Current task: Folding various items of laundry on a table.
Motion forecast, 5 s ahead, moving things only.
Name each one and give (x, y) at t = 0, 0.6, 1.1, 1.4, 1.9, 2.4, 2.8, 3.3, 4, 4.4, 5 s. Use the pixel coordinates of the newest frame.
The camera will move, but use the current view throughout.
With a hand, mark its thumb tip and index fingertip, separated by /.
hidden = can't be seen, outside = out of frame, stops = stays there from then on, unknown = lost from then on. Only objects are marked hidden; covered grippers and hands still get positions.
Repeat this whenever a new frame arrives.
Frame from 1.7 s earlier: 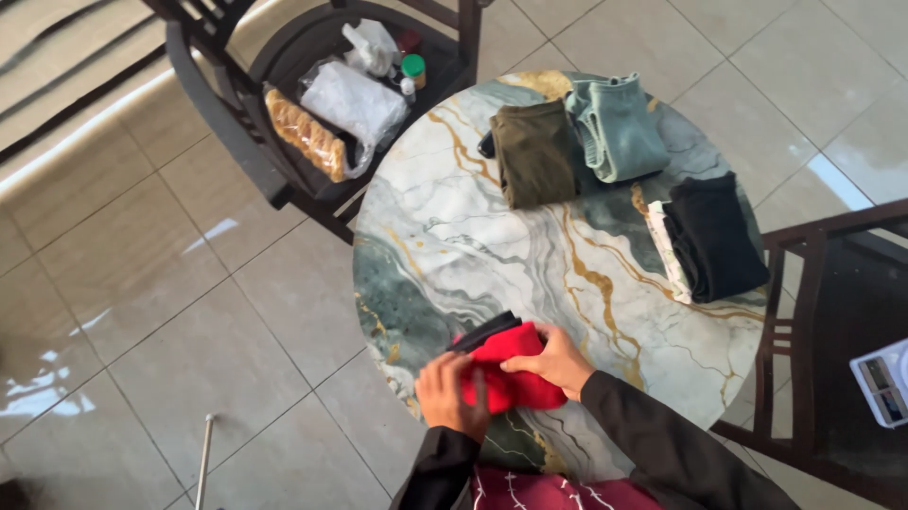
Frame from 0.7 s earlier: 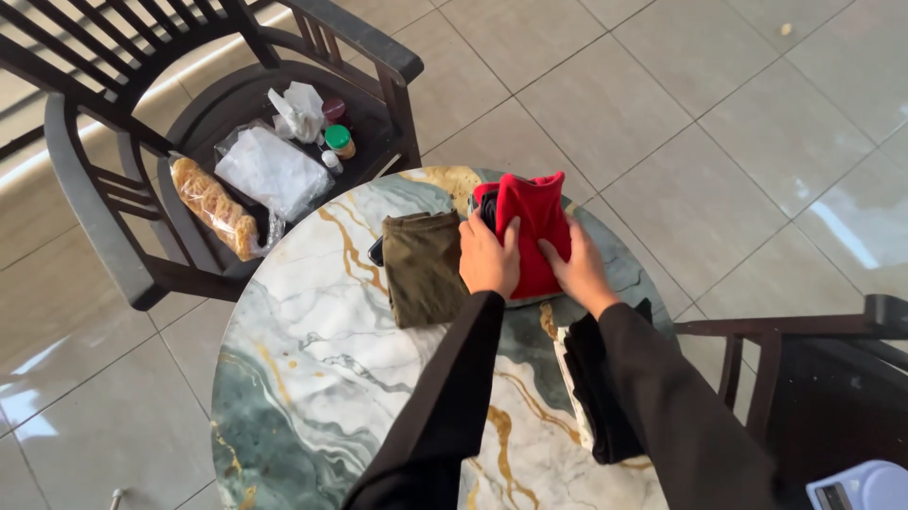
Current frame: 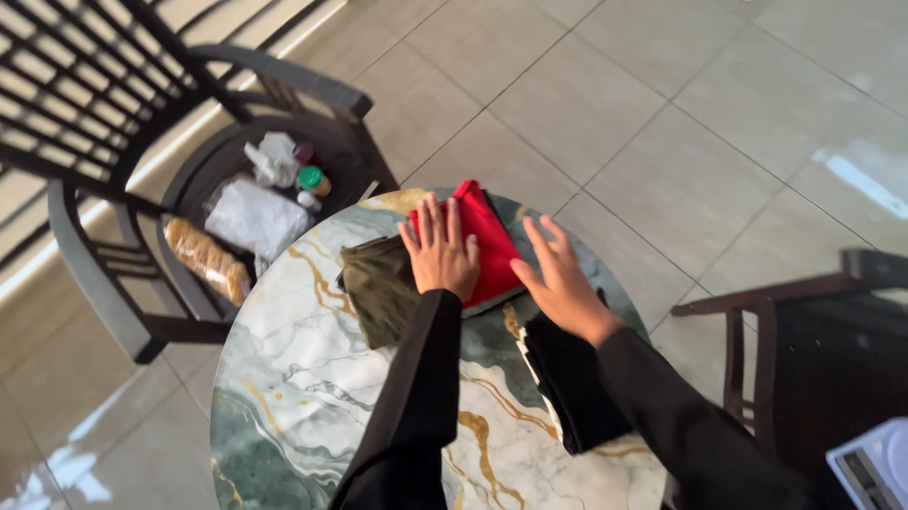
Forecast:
folded red and dark clothes bundle: (475, 244) (560, 348) hidden hidden hidden hidden hidden hidden hidden hidden hidden
left hand: (474, 238)/(447, 198) outside outside outside outside unknown
right hand: (519, 271)/(536, 224) outside outside outside outside unknown

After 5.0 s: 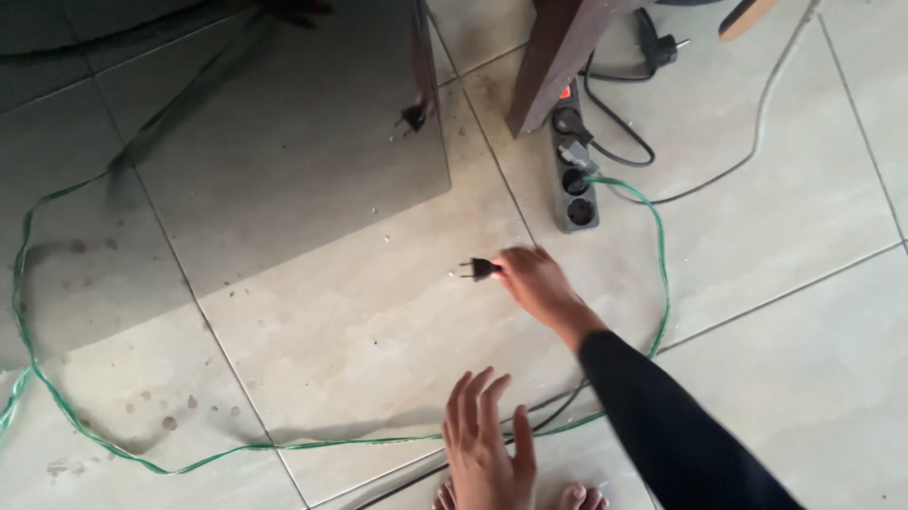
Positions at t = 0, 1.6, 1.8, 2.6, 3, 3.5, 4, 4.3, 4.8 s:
black power plug with cord: (481, 268) (570, 217) stops

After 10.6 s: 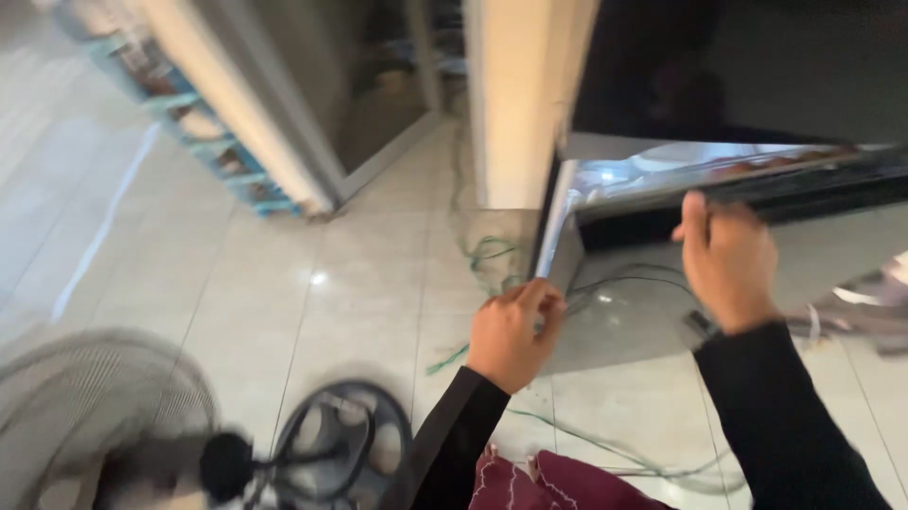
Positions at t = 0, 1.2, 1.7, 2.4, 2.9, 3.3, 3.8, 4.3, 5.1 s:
black lower refrigerator door: (724, 269) outside (776, 257) outside hidden hidden hidden hidden hidden
mint green water bottle: hidden hidden (526, 284) outside outside outside outside outside outside
left hand: (563, 311)/(560, 311) (701, 395)/(698, 360) (532, 305)/(501, 272) outside outside outside outside outside outside
right hand: (689, 202)/(685, 241) outside (681, 337)/(721, 287) outside outside outside outside outside outside

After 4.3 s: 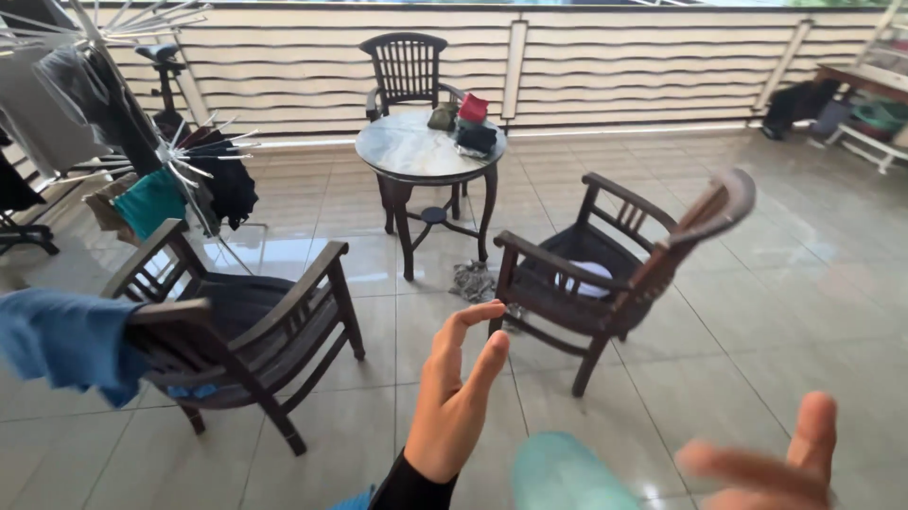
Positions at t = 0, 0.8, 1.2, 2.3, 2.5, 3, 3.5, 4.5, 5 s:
mint green water bottle: (567, 479) (468, 184) (436, 105) (431, 113) (434, 117) (441, 128) (511, 132) (563, 202) hidden
left hand: (499, 335)/(496, 310) (403, 87)/(404, 84) (386, 65)/(388, 64) (433, 132)/(435, 120) (436, 136)/(438, 125) (443, 145)/(444, 134) (492, 159)/(500, 138) (480, 155)/(480, 148) (353, 113)/(351, 112)
right hand: (720, 445)/(754, 402) (550, 138)/(561, 130) (481, 81)/(486, 73) (420, 103)/(429, 87) (424, 108)/(431, 92) (432, 120)/(438, 105) (505, 133)/(521, 121) (554, 195)/(572, 187) (370, 120)/(373, 125)

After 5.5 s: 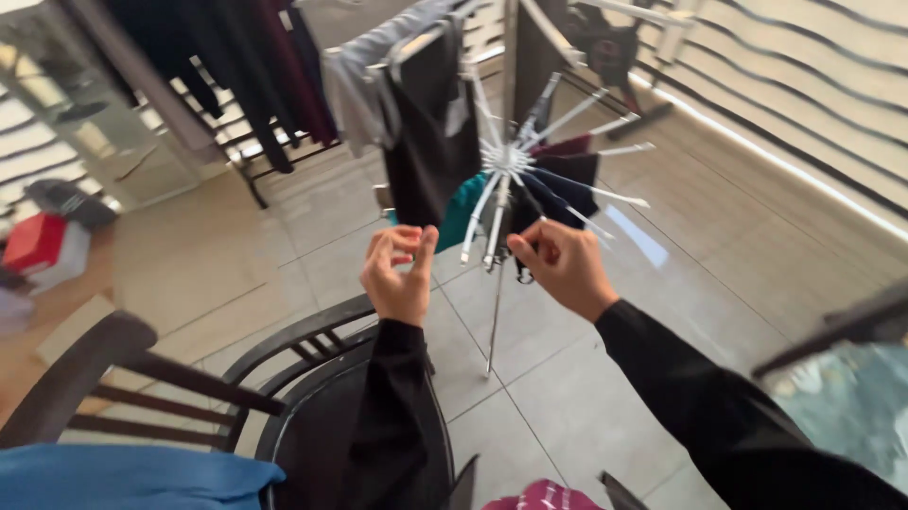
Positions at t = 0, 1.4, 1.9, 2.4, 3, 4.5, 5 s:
dark tank top with gray trim: (428, 135) (407, 113) (358, 69) (437, 200) (786, 375) outside outside
left hand: (435, 231)/(424, 250) (383, 34)/(391, 27) outside (402, 71)/(375, 88) (776, 345)/(750, 308) (789, 464)/(820, 457) (860, 499)/(853, 495)
right hand: (514, 242)/(527, 249) (424, 25)/(429, 31) (417, 16)/(422, 25) (491, 164)/(472, 169) outside outside outside

